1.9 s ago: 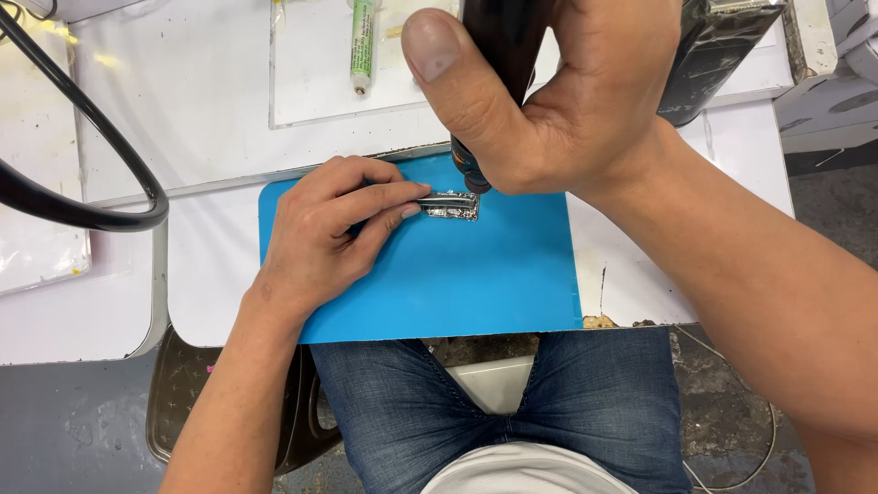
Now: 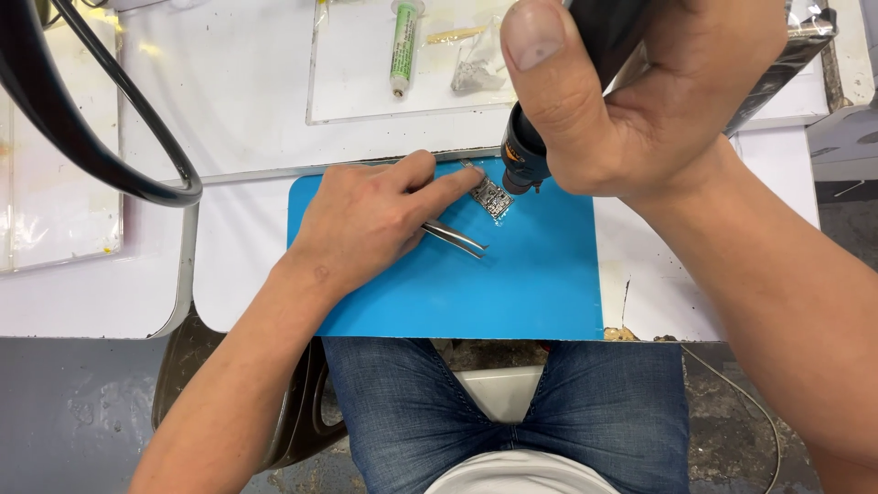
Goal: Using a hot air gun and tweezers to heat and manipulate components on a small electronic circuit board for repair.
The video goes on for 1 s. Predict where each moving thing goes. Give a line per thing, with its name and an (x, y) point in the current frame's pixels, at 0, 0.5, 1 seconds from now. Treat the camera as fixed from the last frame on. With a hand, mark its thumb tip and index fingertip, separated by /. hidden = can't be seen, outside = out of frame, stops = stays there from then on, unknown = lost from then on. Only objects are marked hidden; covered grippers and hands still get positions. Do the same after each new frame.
metal tweezers: (436, 231) (442, 208) (461, 210)
left hand: (411, 187)/(467, 169) (466, 181)/(462, 162) (471, 176)/(466, 163)

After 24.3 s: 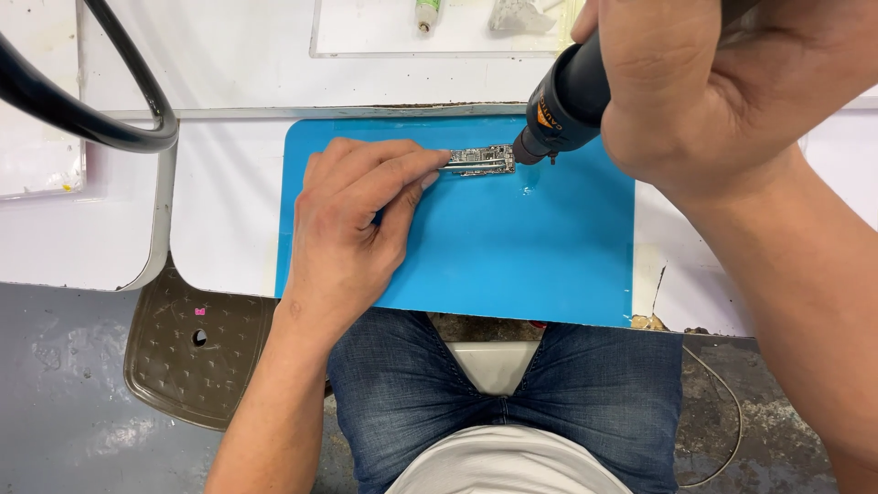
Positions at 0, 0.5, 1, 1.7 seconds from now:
metal tweezers: (450, 165) (449, 161) (454, 161) (443, 145)
left hand: (419, 175)/(446, 160) (422, 170)/(445, 154) (425, 174)/(450, 154) (419, 160)/(434, 141)

